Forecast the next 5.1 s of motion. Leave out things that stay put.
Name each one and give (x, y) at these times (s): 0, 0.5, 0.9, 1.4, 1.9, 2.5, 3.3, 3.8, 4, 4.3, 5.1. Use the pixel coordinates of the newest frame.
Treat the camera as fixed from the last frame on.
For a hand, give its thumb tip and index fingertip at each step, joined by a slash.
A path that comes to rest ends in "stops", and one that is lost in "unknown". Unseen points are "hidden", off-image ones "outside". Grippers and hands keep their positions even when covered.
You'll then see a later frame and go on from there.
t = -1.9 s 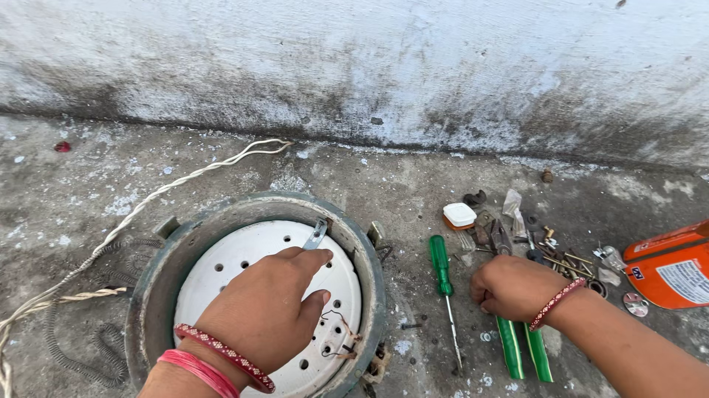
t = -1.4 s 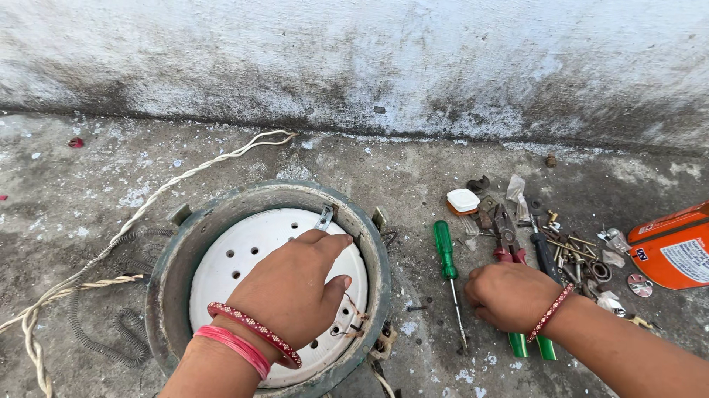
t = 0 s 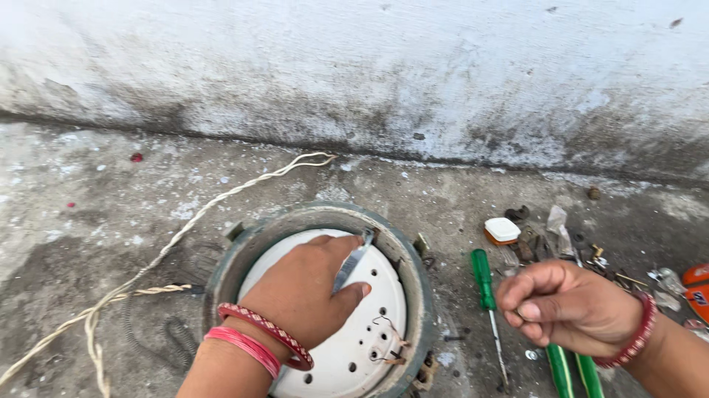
round metal electric heater with white ceramic plate: (321, 312) (322, 304) (310, 300) (315, 293) (319, 291) (316, 290) (317, 291) (317, 292) (319, 294) (321, 297) (332, 292)
small metal nut: (518, 315) (316, 341) hidden hidden hidden hidden hidden hidden hidden hidden hidden
left hand: (362, 288)/(358, 239) (276, 267)/(265, 226) (268, 262)/(258, 219) (269, 263)/(257, 223) (270, 264)/(258, 222) (270, 259)/(256, 219) (270, 263)/(258, 222) (270, 266)/(258, 222) (272, 267)/(260, 222) (276, 271)/(262, 227) (261, 284)/(207, 230)
right hand: (529, 307)/(515, 305) (325, 347)/(317, 342) (289, 369)/(275, 368) (291, 382)/(292, 378) (288, 382)/(298, 374) (289, 374)/(288, 372) (286, 375)/(273, 380) (281, 372)/(271, 377) (278, 372)/(270, 380) (285, 374)/(286, 374) (291, 365)/(287, 366)

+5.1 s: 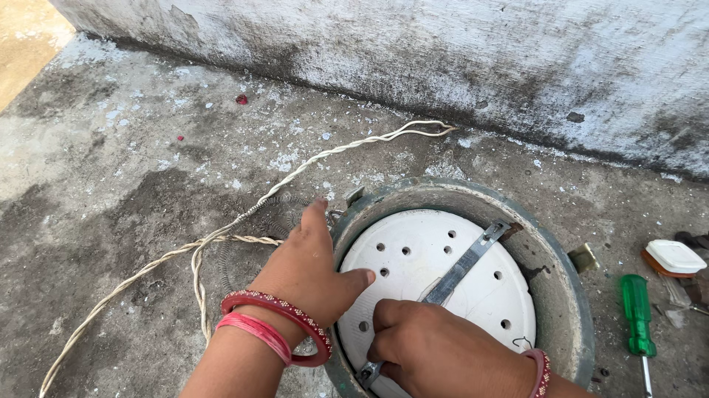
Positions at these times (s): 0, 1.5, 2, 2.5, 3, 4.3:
left hand: (371, 272)/(313, 197) (338, 276)/(323, 214) (340, 275)/(322, 212) (337, 274)/(321, 214) (337, 273)/(324, 213) (333, 276)/(326, 214)
right hand: (394, 372)/(388, 371) (375, 384)/(364, 378) (376, 382)/(361, 379) (377, 370)/(376, 371) (370, 380)/(362, 375) (366, 385)/(364, 382)

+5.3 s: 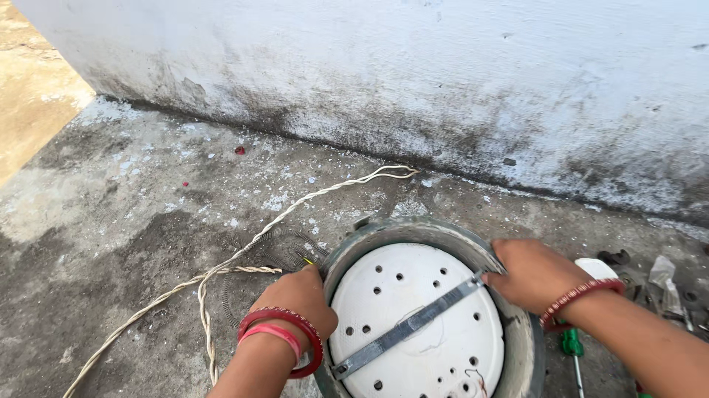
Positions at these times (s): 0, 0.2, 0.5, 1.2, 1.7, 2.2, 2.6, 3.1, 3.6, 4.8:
round metal electric heater with white ceramic plate: (424, 318) (460, 339) (484, 351) (497, 365) (493, 356) (491, 356) (492, 360) (489, 364) (486, 364) (482, 365)
left hand: (313, 312)/(310, 291) (359, 282)/(367, 260) (410, 268)/(415, 253) (394, 336)/(368, 312) (389, 335)/(363, 321) (388, 339)/(363, 326) (387, 339)/(365, 328) (386, 339)/(362, 321) (384, 339)/(361, 320) (382, 335)/(359, 327)
right hand: (485, 279)/(506, 265) (546, 344)/(569, 328) outside/(620, 393) (502, 381)/(488, 345) (409, 345)/(399, 325) (388, 334)/(387, 320) (391, 335)/(398, 328) (392, 336)/(389, 328) (388, 333)/(390, 323) (387, 331)/(392, 321)

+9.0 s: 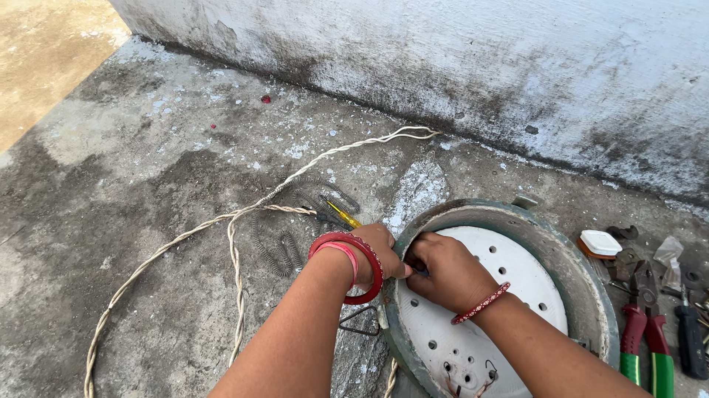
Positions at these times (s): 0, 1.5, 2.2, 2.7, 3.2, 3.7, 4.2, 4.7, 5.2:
pliers with red and green handles: (645, 327) (645, 327) (645, 327) (674, 345) outside (521, 218) (503, 225) (500, 231) (491, 240)
left hand: (407, 277)/(384, 259) (407, 279)/(383, 261) (424, 255)/(399, 200) (460, 253)/(445, 192) (432, 225)/(421, 183) (445, 227)/(449, 205) (479, 256)/(491, 234) (496, 260)/(492, 243) (478, 229)/(486, 199)
right hand: (409, 278)/(413, 264) (411, 277)/(414, 266) (646, 268)/(647, 262) (682, 386)/(629, 355) outside (527, 239)/(586, 156) (507, 246)/(547, 168) (510, 249)/(517, 233) (520, 269)/(489, 226)

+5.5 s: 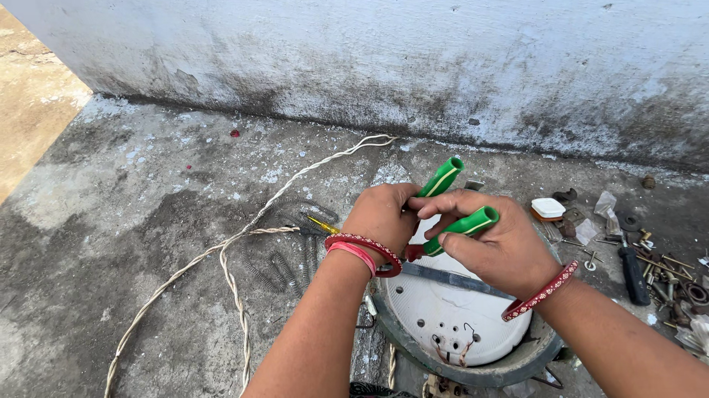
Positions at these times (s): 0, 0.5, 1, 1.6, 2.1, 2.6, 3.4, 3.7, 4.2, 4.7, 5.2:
pliers with red and green handles: (429, 222) (425, 219) (433, 230) (448, 227) (454, 215) (438, 217) (417, 215) (416, 208) (417, 203) (484, 207) (480, 231)
left hand: (410, 211)/(425, 199) (409, 211)/(423, 200) (418, 222)/(427, 215) (399, 265)/(356, 240) (383, 268)/(371, 266) (383, 262)/(376, 263) (406, 244)/(401, 191) (432, 246)/(406, 180) (419, 245)/(417, 199) (364, 219)/(362, 210) (385, 249)/(375, 245)
right hand: (451, 240)/(425, 215) (445, 235)/(423, 215) (456, 248)/(437, 232) (470, 238)/(462, 238) (472, 223)/(471, 221) (456, 222)/(455, 215) (412, 219)/(413, 217) (428, 235)/(428, 182) (409, 223)/(420, 152) (505, 210)/(531, 148) (530, 228)/(534, 185)

